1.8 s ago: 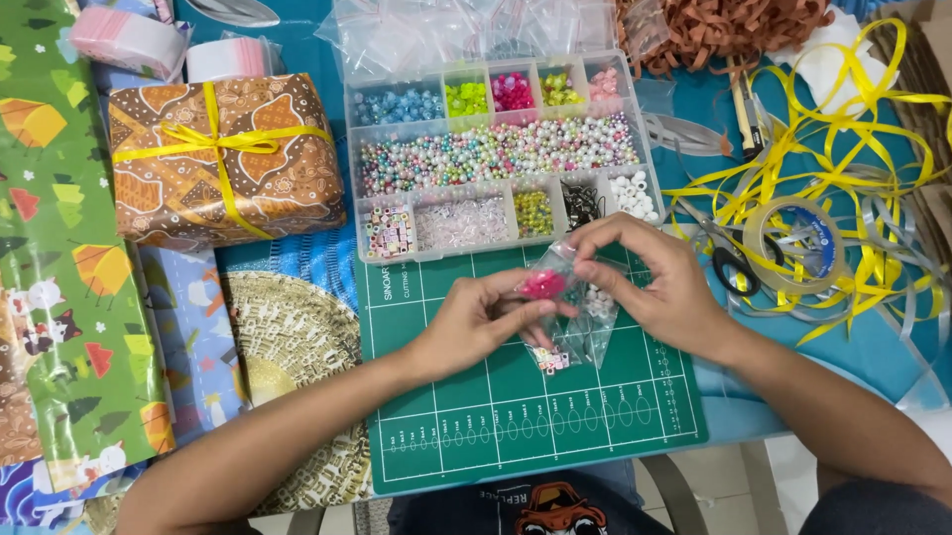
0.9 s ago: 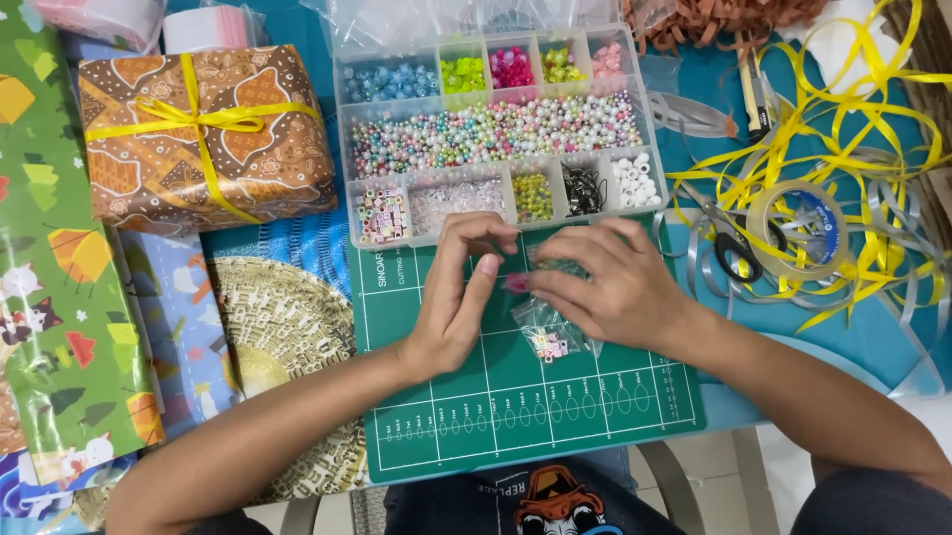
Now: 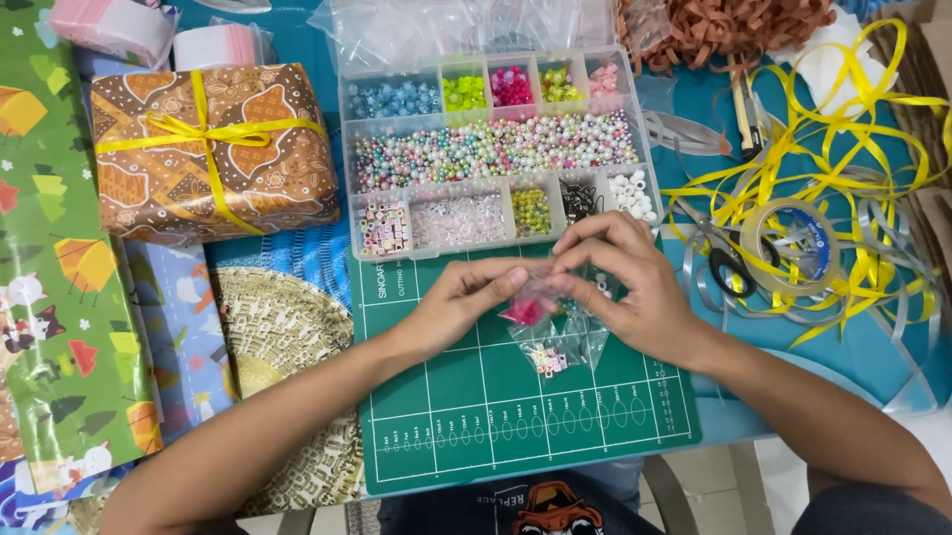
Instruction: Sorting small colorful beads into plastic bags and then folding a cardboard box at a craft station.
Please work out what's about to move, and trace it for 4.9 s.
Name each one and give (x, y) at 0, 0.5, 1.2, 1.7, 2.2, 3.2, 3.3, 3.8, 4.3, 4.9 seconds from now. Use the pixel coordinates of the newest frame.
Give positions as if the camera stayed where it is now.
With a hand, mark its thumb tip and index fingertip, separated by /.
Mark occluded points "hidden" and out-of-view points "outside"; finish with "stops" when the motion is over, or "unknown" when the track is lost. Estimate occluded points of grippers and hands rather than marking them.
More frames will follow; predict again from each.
left hand: (532, 275)/(562, 266) (528, 276)/(566, 264) (525, 277)/(563, 259) (527, 269)/(563, 259) (535, 286)/(566, 275) (545, 292)/(565, 277) (545, 288)/(565, 276) (540, 290)/(565, 274) (544, 296)/(564, 277) (527, 276)/(558, 263)
right hand: (554, 278)/(553, 276) (570, 169)/(569, 157) (507, 95)/(505, 96) (558, 203)/(558, 191) (576, 267)/(567, 258) (570, 273)/(551, 265) (570, 274)/(551, 263) (571, 272)/(559, 258) (574, 275)/(558, 262) (557, 268)/(550, 243)

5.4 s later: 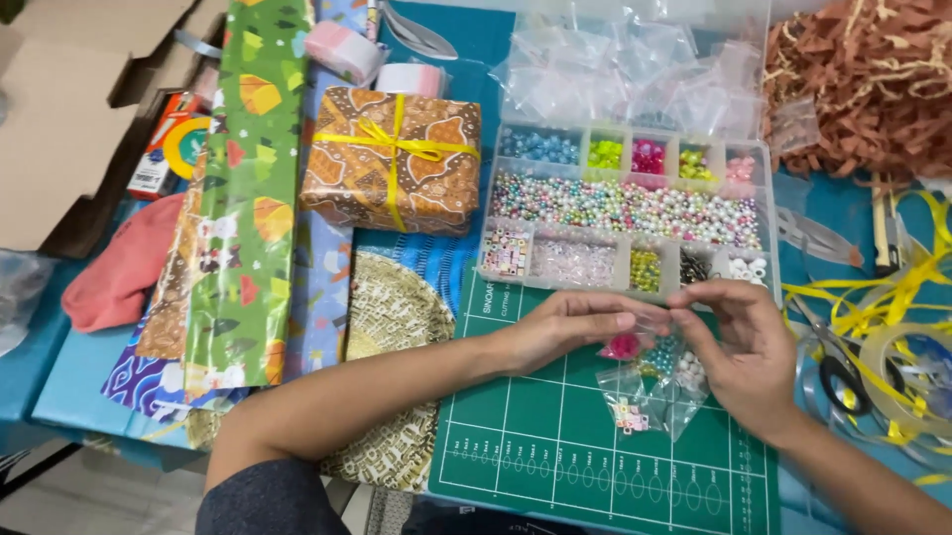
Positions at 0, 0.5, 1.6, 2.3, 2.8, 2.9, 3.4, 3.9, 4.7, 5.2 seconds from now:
right hand: (678, 324)/(691, 294) (671, 322)/(693, 289) (682, 230)/(680, 215) (643, 180)/(644, 161) (658, 167)/(656, 166) (666, 161)/(661, 160) (637, 175)/(638, 170) (636, 176)/(633, 176) (660, 162)/(655, 161) (643, 154)/(644, 151)

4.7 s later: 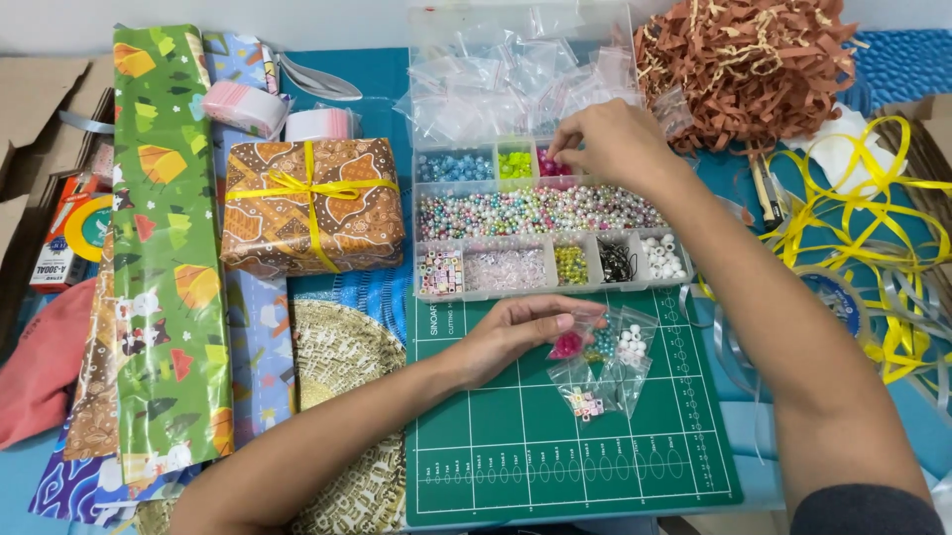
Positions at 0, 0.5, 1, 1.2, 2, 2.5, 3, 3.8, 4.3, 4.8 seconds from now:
pinch of pink beads: hidden hidden hidden hidden hidden hidden (552, 155) (593, 303) stops
right hand: (564, 164)/(560, 164) (548, 160)/(549, 157) (551, 178)/(547, 178) (547, 173)/(549, 176) (549, 179)/(548, 179) (552, 181)/(547, 175) (562, 160)/(560, 155) (598, 305)/(592, 294) stops

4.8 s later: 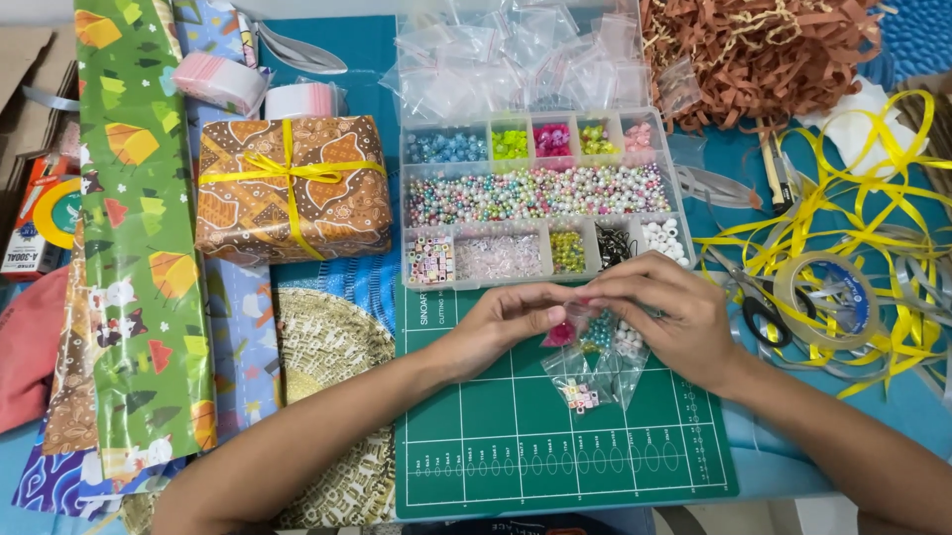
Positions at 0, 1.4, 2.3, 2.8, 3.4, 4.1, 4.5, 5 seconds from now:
pinch of pink beads: hidden hidden hidden hidden hidden hidden (569, 125) (590, 269)
right hand: (600, 297)/(592, 290) (602, 296)/(590, 271) (599, 303)/(607, 250) (603, 302)/(610, 262) (571, 145)/(568, 139) (560, 146)/(557, 146) (575, 133)/(564, 126) (596, 270)/(582, 265)

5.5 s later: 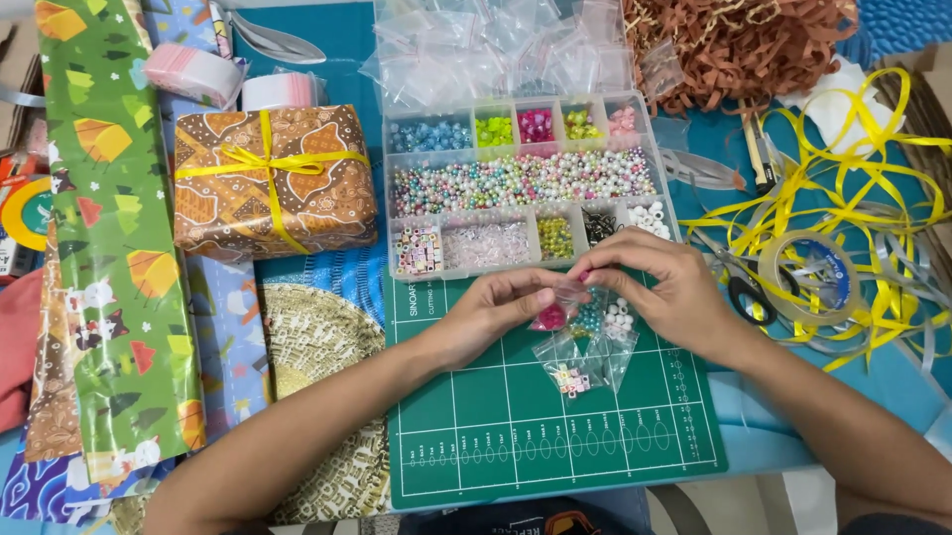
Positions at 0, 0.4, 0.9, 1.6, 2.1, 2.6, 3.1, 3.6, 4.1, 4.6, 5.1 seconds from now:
right hand: (588, 273)/(574, 270) (588, 274)/(573, 271) (583, 279)/(571, 275) (585, 273)/(567, 268) (589, 273)/(578, 240) (585, 275)/(575, 249) (583, 276)/(574, 246) (581, 273)/(566, 241) (531, 129)/(543, 136) (536, 138)/(536, 143) (543, 137)/(538, 139)

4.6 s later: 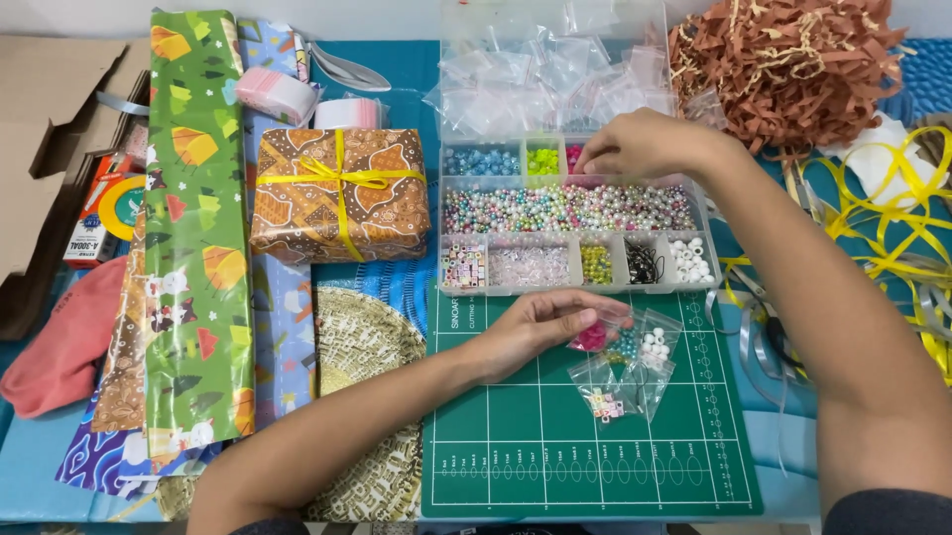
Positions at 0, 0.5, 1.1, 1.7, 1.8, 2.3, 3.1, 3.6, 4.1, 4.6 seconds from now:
right hand: (582, 171)/(580, 175) (588, 170)/(582, 172) (589, 176)/(581, 175) (623, 236)/(614, 234) (626, 276)/(617, 273) (629, 307)/(620, 309) (631, 305)/(618, 301) (630, 307)/(614, 301) (630, 304)/(612, 289) (639, 303)/(636, 272)

